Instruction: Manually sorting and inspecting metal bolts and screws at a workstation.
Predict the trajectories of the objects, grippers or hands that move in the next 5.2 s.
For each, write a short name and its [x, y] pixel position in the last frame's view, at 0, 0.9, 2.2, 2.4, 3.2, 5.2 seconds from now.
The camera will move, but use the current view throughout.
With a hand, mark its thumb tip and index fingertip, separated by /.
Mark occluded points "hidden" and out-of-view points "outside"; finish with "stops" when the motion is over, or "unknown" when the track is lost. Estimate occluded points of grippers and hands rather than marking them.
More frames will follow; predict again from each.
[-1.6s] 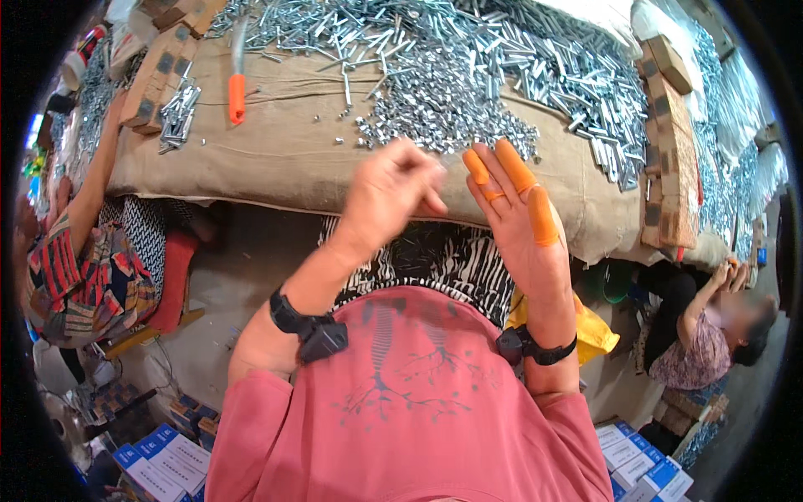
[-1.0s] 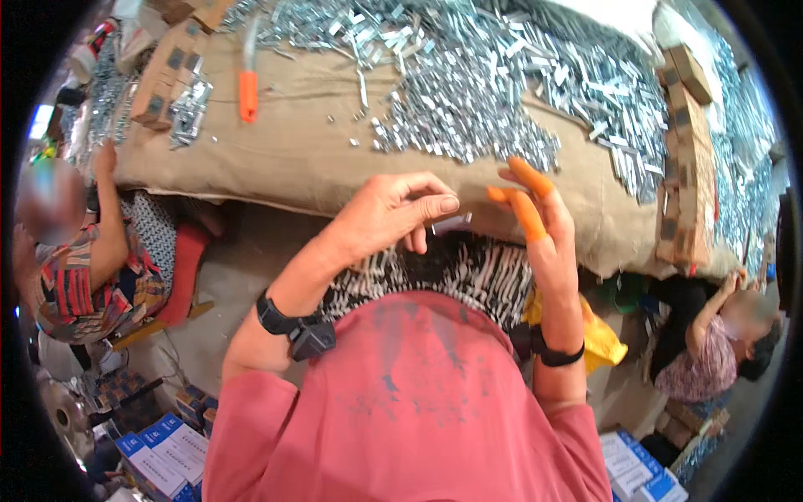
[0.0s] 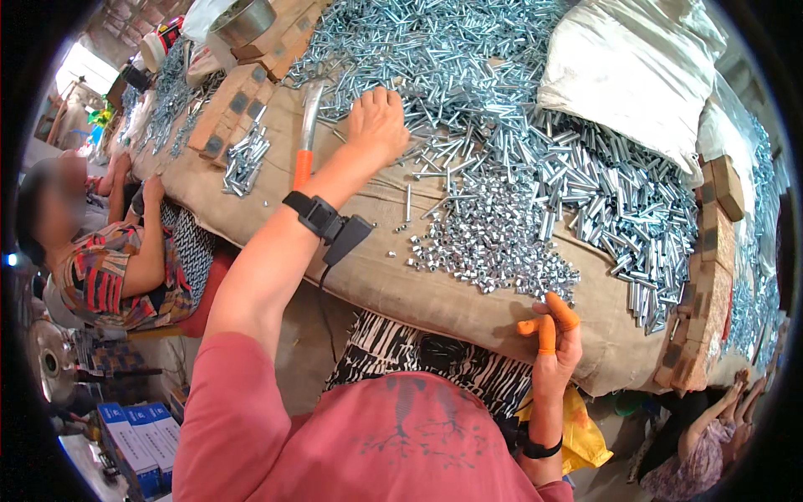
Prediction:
bunch of silver bolts: hidden [395, 202] [411, 248] [410, 243] [421, 241] [435, 236]
left hand: [400, 127]/[391, 105] [385, 182]/[411, 189] [416, 235]/[437, 229] [413, 226]/[436, 223] [417, 217]/[440, 224] [404, 200]/[450, 211]
right hand: [547, 320]/[552, 297] [553, 316]/[557, 293] [452, 196]/[448, 186] [449, 204]/[451, 186] [455, 244]/[456, 224] [442, 282]/[453, 268]

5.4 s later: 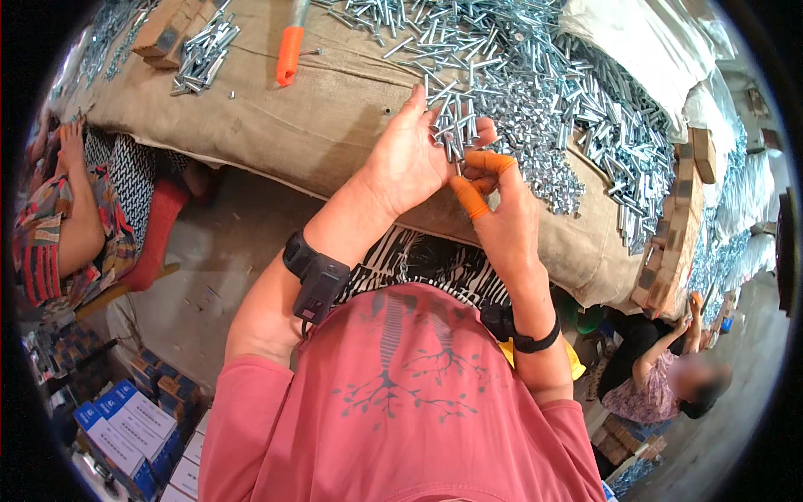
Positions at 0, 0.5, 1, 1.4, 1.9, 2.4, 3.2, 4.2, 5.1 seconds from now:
bunch of silver bolts: [454, 128] [456, 131] [456, 139] [454, 138] [466, 129] [462, 134] [503, 136] [488, 158] [509, 191]
left hand: [420, 88]/[473, 105] [431, 86]/[477, 105] [438, 92]/[484, 108] [436, 95]/[478, 111] [457, 112]/[481, 114] [455, 112]/[476, 109] [538, 163]/[511, 88] [507, 153]/[519, 151] [519, 172]/[532, 174]
right hand: [463, 182]/[476, 163] [474, 139]/[486, 121] [466, 129]/[473, 120] [477, 133]/[487, 114] [471, 161]/[484, 156] [474, 150]/[486, 149] [567, 154]/[521, 120] [584, 157]/[572, 144] [503, 221]/[540, 161]

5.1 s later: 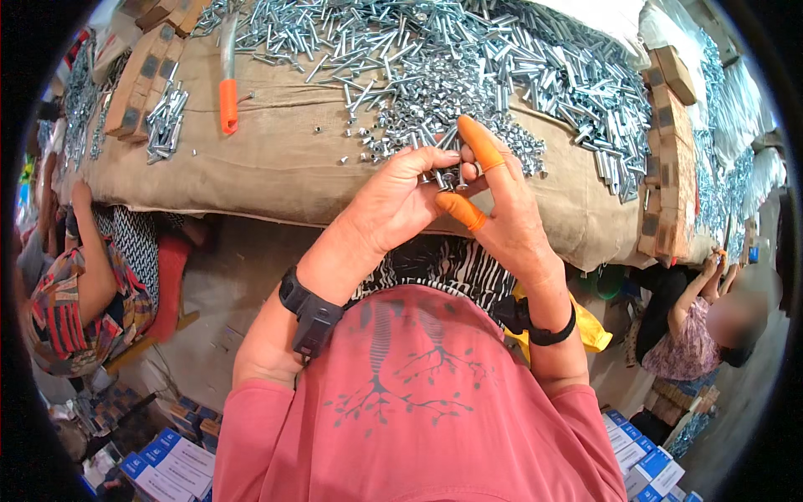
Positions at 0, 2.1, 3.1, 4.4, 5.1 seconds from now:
bunch of silver bolts: [445, 169] [466, 190] [438, 174] [442, 189] [432, 185]
silver metal sleeve: hidden [503, 98] [503, 98] [488, 171] [467, 190]
left hand: [448, 147]/[465, 145] [481, 186]/[491, 171] [451, 166]/[463, 170] [474, 200]/[477, 197] [467, 201]/[460, 198]
right hand: [450, 201]/[468, 129] [474, 226]/[499, 148] [511, 108]/[519, 96] [510, 194]/[507, 166] [483, 170]/[487, 159]

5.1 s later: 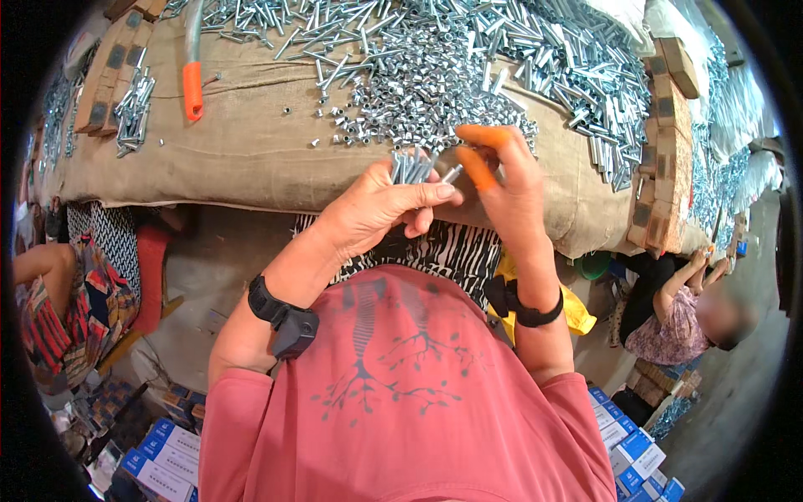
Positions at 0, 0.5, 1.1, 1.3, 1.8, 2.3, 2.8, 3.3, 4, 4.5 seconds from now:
bunch of silver bolts: [412, 169] [405, 167] [431, 167] [434, 170] [428, 175] [408, 173] [404, 148] [404, 160] [425, 168] [429, 169]
silver metal sleeve: [499, 80] [499, 80] [499, 80] [499, 80] [499, 80] [499, 80] [499, 80] [510, 93] [501, 156] [503, 159]
small silver nut: hidden [488, 145] [484, 166] [476, 179] [478, 183] [457, 173] hidden hidden hidden hidden
left hand: [450, 188]/[443, 183] [441, 172]/[441, 175] [467, 181]/[463, 184] [468, 186]/[460, 186] [464, 191]/[455, 190] [445, 184]/[436, 187] [434, 156]/[432, 157] [435, 160]/[434, 162] [461, 173]/[459, 179] [467, 183]/[462, 187]
right hand: [468, 153]/[473, 141] [490, 155]/[490, 137] [492, 170]/[486, 160] [485, 173]/[481, 169] [496, 173]/[486, 179] [497, 189]/[467, 168] [501, 98]/[516, 93] [496, 90]/[510, 81] [515, 163]/[508, 140] [506, 168]/[498, 153]

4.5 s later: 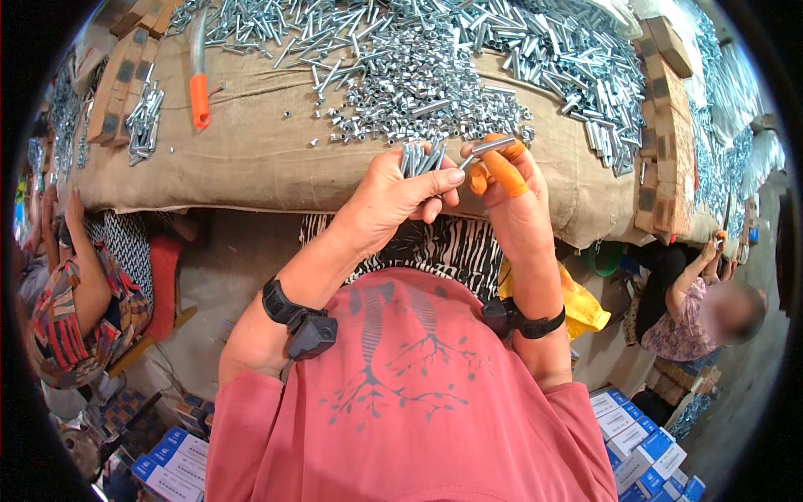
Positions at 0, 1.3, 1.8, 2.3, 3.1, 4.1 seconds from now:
bunch of silver bolts: [422, 159] [376, 155] [376, 160] [391, 163] [409, 162] [395, 163]
small silver nut: hidden hidden [463, 147] [471, 138] [459, 158] [443, 154]
left hand: [458, 170]/[456, 176] [414, 163]/[407, 162] [409, 164]/[409, 168] [424, 169]/[421, 172] [445, 175]/[444, 181] [424, 170]/[420, 171]
right hand: [497, 154]/[489, 141] [448, 148]/[448, 138] [472, 160]/[478, 148] [470, 153]/[473, 139] [471, 157]/[459, 144] [521, 181]/[464, 159]

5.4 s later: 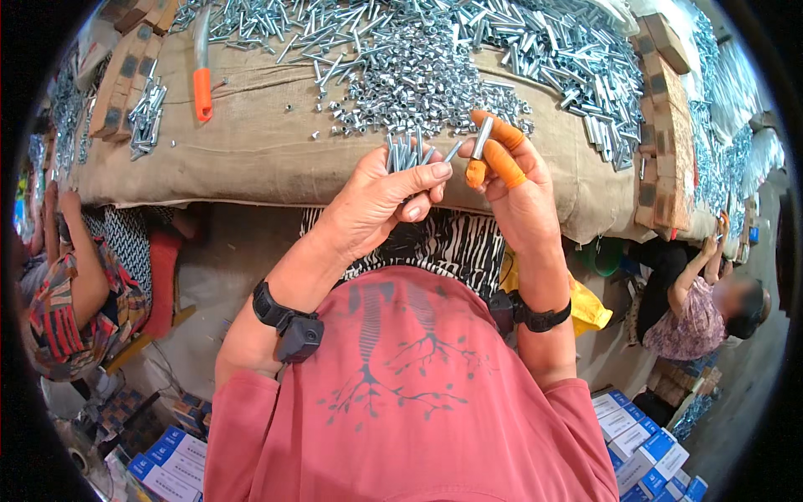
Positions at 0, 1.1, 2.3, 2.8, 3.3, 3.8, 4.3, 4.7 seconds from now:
bunch of silver bolts: [405, 156] [392, 152] [419, 169] [417, 166] [419, 163] [421, 170] [398, 177] [400, 148]
small silver nut: hidden hidden [477, 163] [468, 161] [460, 167] [471, 169] [440, 176] hidden
left hand: [443, 165]/[439, 166] [427, 161]/[417, 165] [453, 188]/[444, 190] [451, 181]/[443, 185] [452, 181]/[441, 183] [457, 190]/[445, 187] [428, 185]/[419, 189] [422, 147]/[431, 146]
right hand: [496, 142]/[480, 118] [461, 140]/[470, 130] [478, 156]/[469, 160] [474, 169]/[463, 145] [471, 161]/[464, 161] [492, 163]/[475, 171] [488, 168]/[473, 161] [501, 96]/[506, 75]

